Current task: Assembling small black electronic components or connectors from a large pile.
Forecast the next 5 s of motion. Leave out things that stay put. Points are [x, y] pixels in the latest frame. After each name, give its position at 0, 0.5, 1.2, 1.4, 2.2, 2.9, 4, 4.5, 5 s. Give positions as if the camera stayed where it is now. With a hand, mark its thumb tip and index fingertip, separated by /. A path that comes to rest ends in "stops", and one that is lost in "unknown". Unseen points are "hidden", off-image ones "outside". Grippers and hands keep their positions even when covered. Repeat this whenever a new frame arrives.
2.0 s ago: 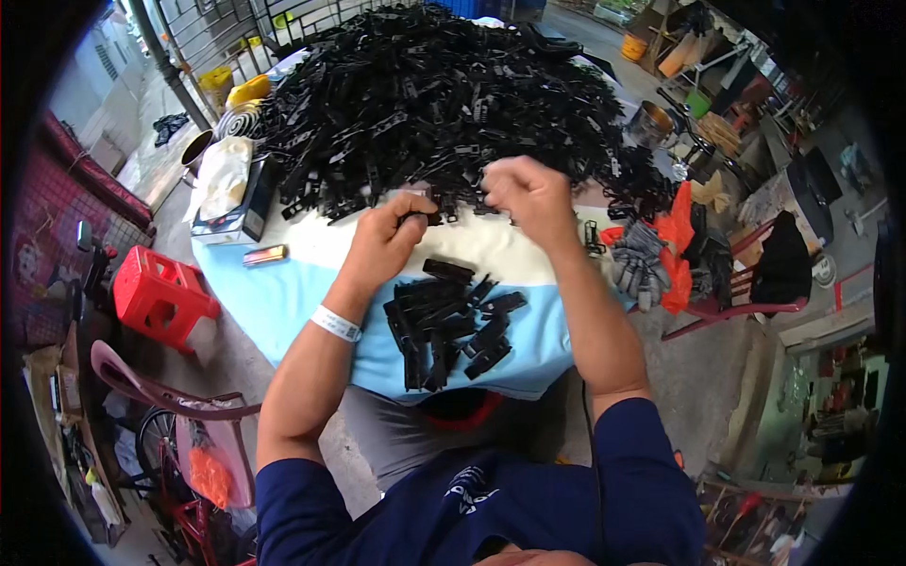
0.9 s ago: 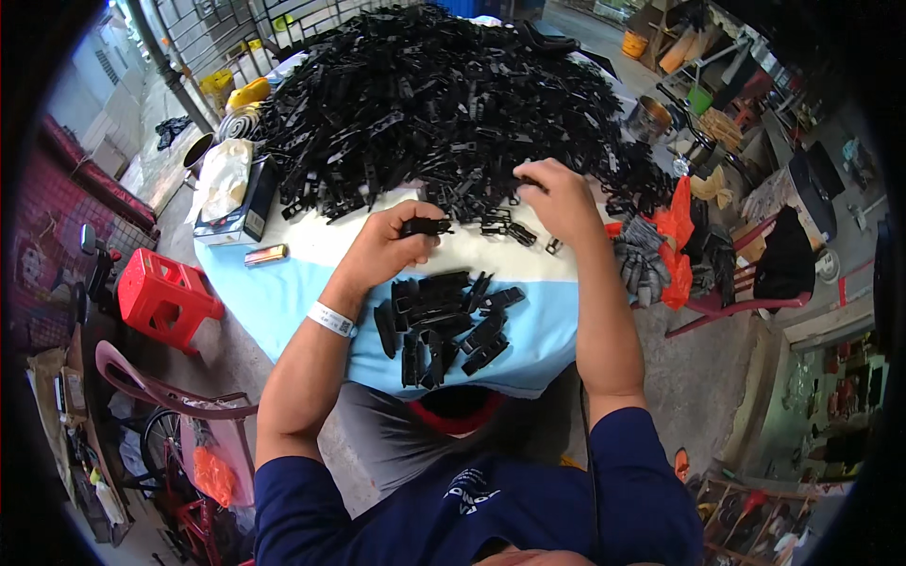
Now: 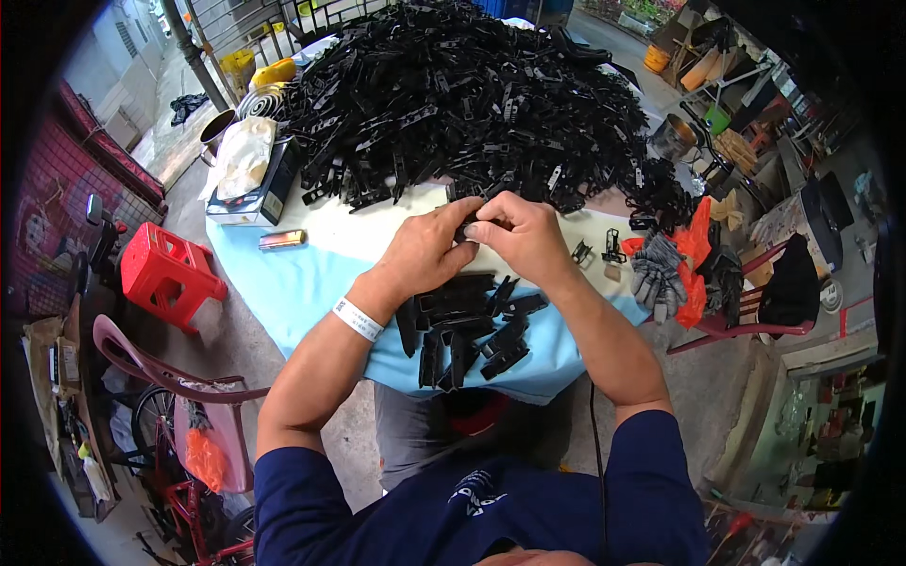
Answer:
black plastic clip body: [466, 231] [469, 216] [469, 288] stops
black plastic clip body: hidden hidden hidden hidden [425, 209] [449, 224] [474, 222] [451, 226] [450, 210]
left hand: [472, 245]/[480, 207] [456, 228]/[469, 200] [463, 266]/[473, 269] [404, 194]/[410, 185] [423, 219]/[435, 188] [442, 241]/[454, 225] [461, 239]/[478, 206] [437, 228]/[456, 217] [441, 213]/[455, 206]
right hand: [470, 228]/[481, 222] [475, 219]/[464, 200] [574, 207]/[570, 188] [543, 217]/[541, 200] [541, 194]/[542, 178] [521, 226]/[511, 214] [495, 208]/[493, 204] [493, 203]/[490, 205] [564, 226]/[553, 207]

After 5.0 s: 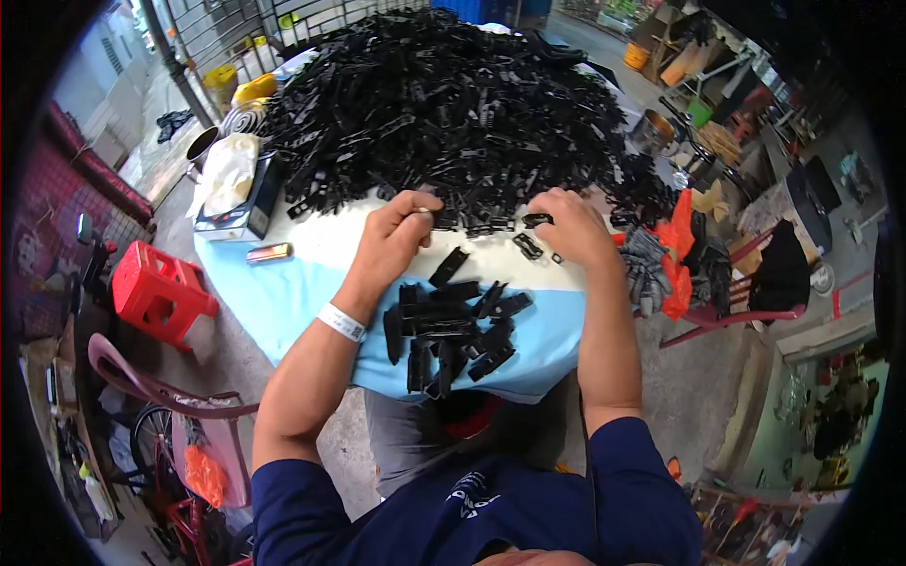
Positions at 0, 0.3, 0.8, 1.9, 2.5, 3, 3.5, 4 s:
black plastic clip body: [432, 216] [426, 214] [448, 224] [446, 211] [452, 214] [454, 213] [456, 216] [440, 225]
small black buckle frame: [537, 219] [481, 213] [465, 226] [457, 211] [459, 216] [460, 215] [463, 217] hidden
left hand: [423, 220]/[437, 212] [427, 220]/[436, 192] [444, 231]/[447, 189] [433, 217]/[438, 197] [439, 219]/[446, 196] [444, 222]/[450, 198] [449, 226]/[455, 200] [445, 237]/[448, 210]
right hand: [547, 227]/[535, 209] [480, 225]/[477, 202] [461, 240]/[460, 219] [466, 220]/[472, 216] [468, 224]/[472, 219] [469, 223]/[474, 217] [468, 223]/[474, 229] [506, 203]/[501, 194]

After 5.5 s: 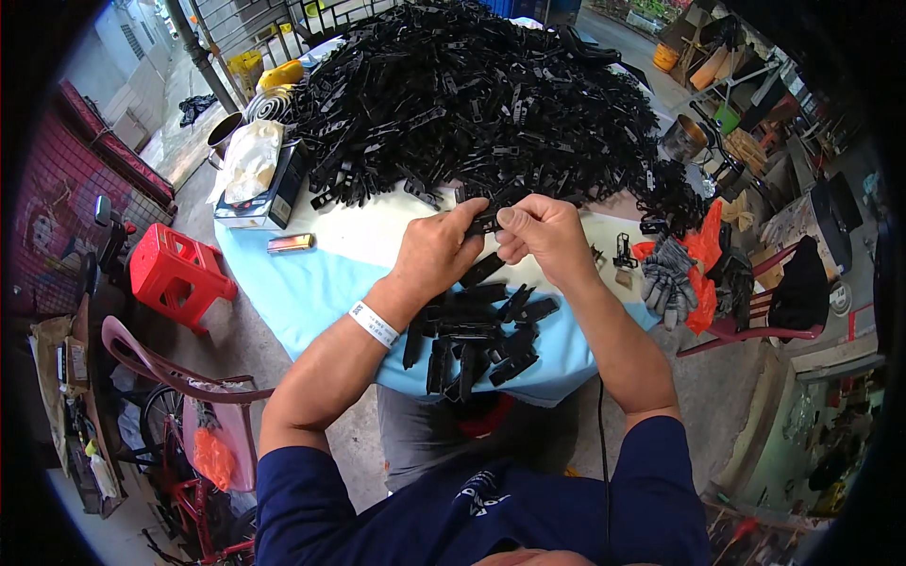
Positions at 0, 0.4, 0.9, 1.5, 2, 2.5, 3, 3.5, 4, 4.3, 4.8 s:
black plastic clip body: [483, 222] [490, 230] [483, 269] [481, 277] [481, 277] [481, 277] [481, 277] [481, 277] [481, 277] [481, 277] hidden
black plastic clip body: hidden hidden hidden [470, 227] [462, 217] [456, 205] [467, 217] [473, 222] [477, 220] [484, 242] [491, 257]
small black buckle frame: hidden hidden hidden [554, 249] [535, 226] [561, 239] [583, 251] [492, 219] [487, 219] hidden hidden
left hand: [473, 236]/[481, 201] [475, 230]/[489, 202] [426, 212]/[438, 184] [460, 239]/[462, 222] [462, 232]/[471, 213] [454, 204]/[455, 201] [468, 226]/[470, 212] [474, 235]/[483, 204] [471, 224]/[483, 213] [482, 246]/[495, 237] [486, 262]/[501, 255]
right hand: [500, 209]/[502, 225] [504, 229]/[500, 211] [492, 265]/[484, 249] [567, 207]/[563, 193] [545, 234]/[535, 214] [534, 226]/[533, 215] [589, 256]/[584, 249] [496, 234]/[503, 225] [497, 234]/[500, 223] [561, 194]/[557, 186] [581, 197]/[576, 186]

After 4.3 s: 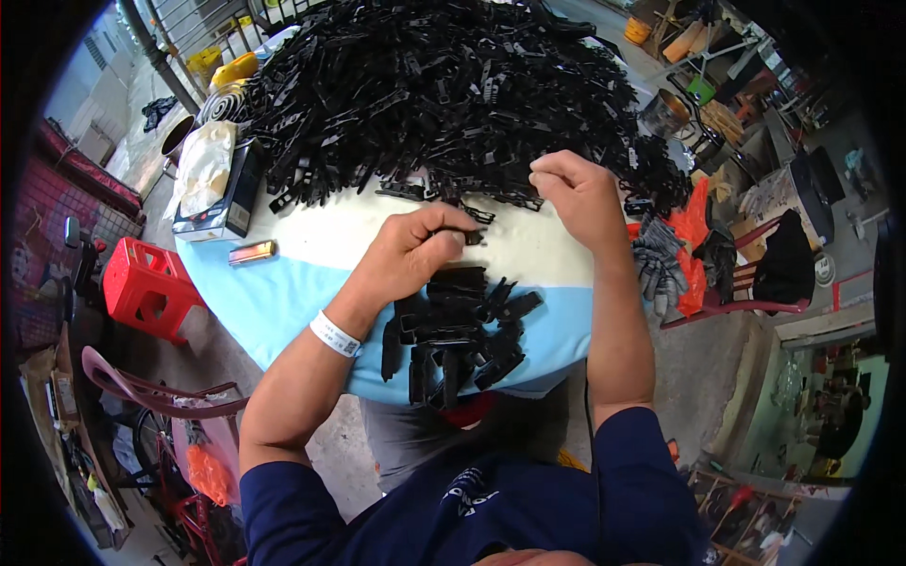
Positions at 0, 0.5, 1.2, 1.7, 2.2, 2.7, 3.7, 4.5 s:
bunch of assembled black clips: [454, 337] [457, 341] [481, 365] [492, 362] stops
black plastic clip body: [459, 236] [467, 251] [491, 277] [412, 217] [427, 217] [461, 242] [467, 297] [438, 298]
small black buckle frame: hidden hidden hidden hidden [536, 200] [482, 236] hidden hidden
left hand: [456, 241]/[470, 229] [462, 258]/[478, 247] [483, 281]/[498, 270] [426, 230]/[429, 202] [435, 235]/[435, 207] [467, 255]/[471, 223] [408, 213]/[400, 168] [409, 218]/[405, 180]
right hand: [539, 178]/[535, 169] [561, 179]/[555, 167] [538, 209]/[529, 191] [524, 209]/[520, 190] [550, 209]/[546, 193] [488, 236]/[480, 224] [487, 291]/[470, 266] [516, 200]/[514, 195]

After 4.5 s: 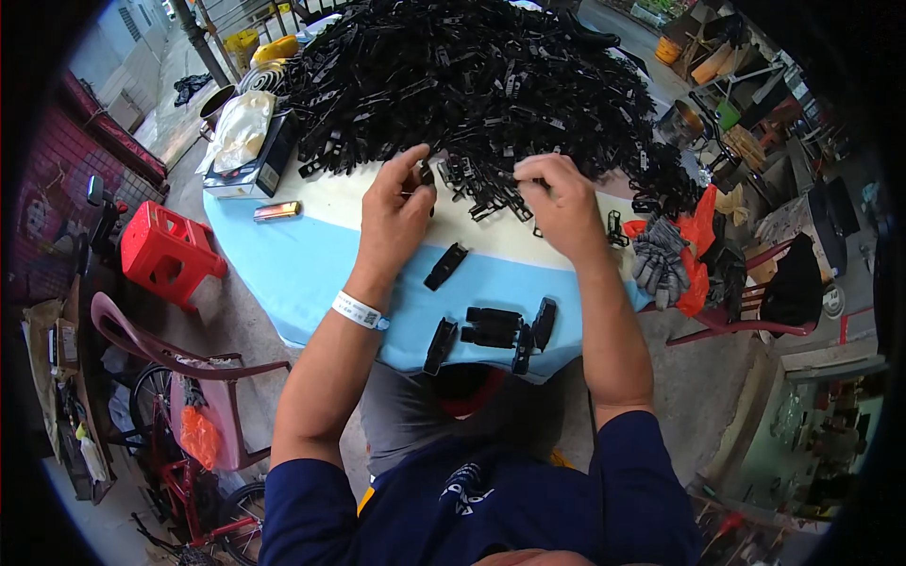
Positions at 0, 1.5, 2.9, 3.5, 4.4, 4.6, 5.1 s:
black plastic clip body: [423, 175] [469, 193] [462, 201] [454, 200] [463, 195] [461, 200] [476, 218]
small black buckle frame: hidden hidden hidden hidden [501, 197] [483, 209] [491, 219]
left hand: [426, 192]/[426, 157] [461, 198]/[474, 191] [460, 202]/[469, 203] [457, 198]/[465, 200] [459, 211]/[463, 185] [463, 213]/[469, 185] [470, 231]/[481, 199]
right hand: [526, 182]/[524, 177] [503, 207]/[504, 195] [606, 163]/[597, 138] [598, 217]/[580, 197] [522, 196]/[501, 179] [500, 205]/[483, 193] [503, 208]/[493, 206]

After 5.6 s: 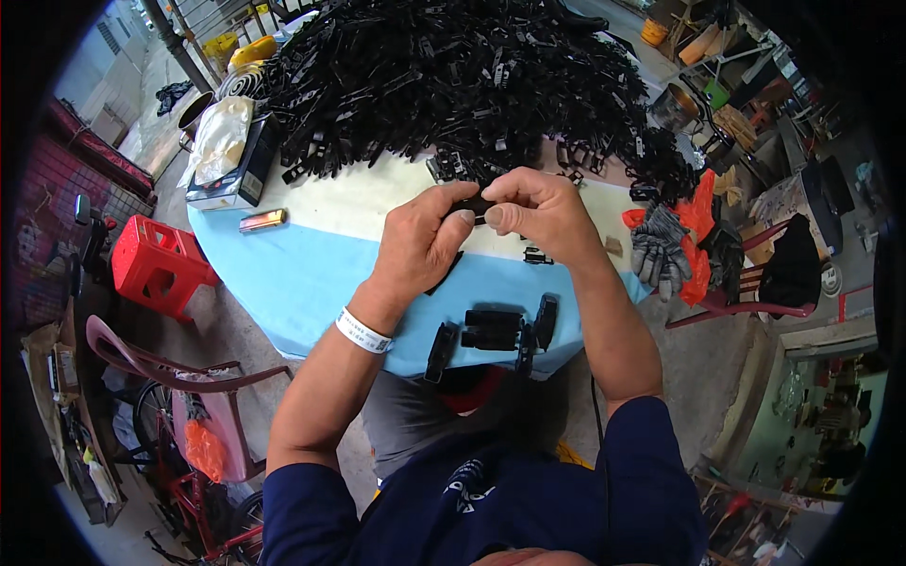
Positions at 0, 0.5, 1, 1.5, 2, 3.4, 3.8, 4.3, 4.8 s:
black plastic clip body: [474, 207] [470, 201] [470, 207] [444, 221] [484, 304] stops
small black buckle frame: [484, 207] [480, 202] [482, 207] [462, 224] hidden hidden hidden hidden hidden
black plastic clip body: hidden hidden hidden hidden hidden [457, 184] [430, 168] [429, 167] [440, 194]
small black buckle frame: hidden hidden hidden hidden hidden [495, 237] [486, 238] [469, 241] [449, 224]
left hand: [470, 218]/[469, 187] [481, 222]/[460, 176] [463, 218]/[469, 176] [444, 234]/[446, 225] [413, 210]/[426, 198] [451, 204]/[456, 151] [425, 170]/[432, 153] [415, 162]/[422, 166] [430, 168]/[440, 180]
right hand: [487, 211]/[484, 200] [489, 204]/[494, 198] [490, 209]/[490, 194] [538, 240]/[531, 227] [516, 171]/[508, 151] [496, 164]/[500, 145] [501, 226]/[497, 217] [479, 250]/[482, 238] [465, 234]/[451, 211]

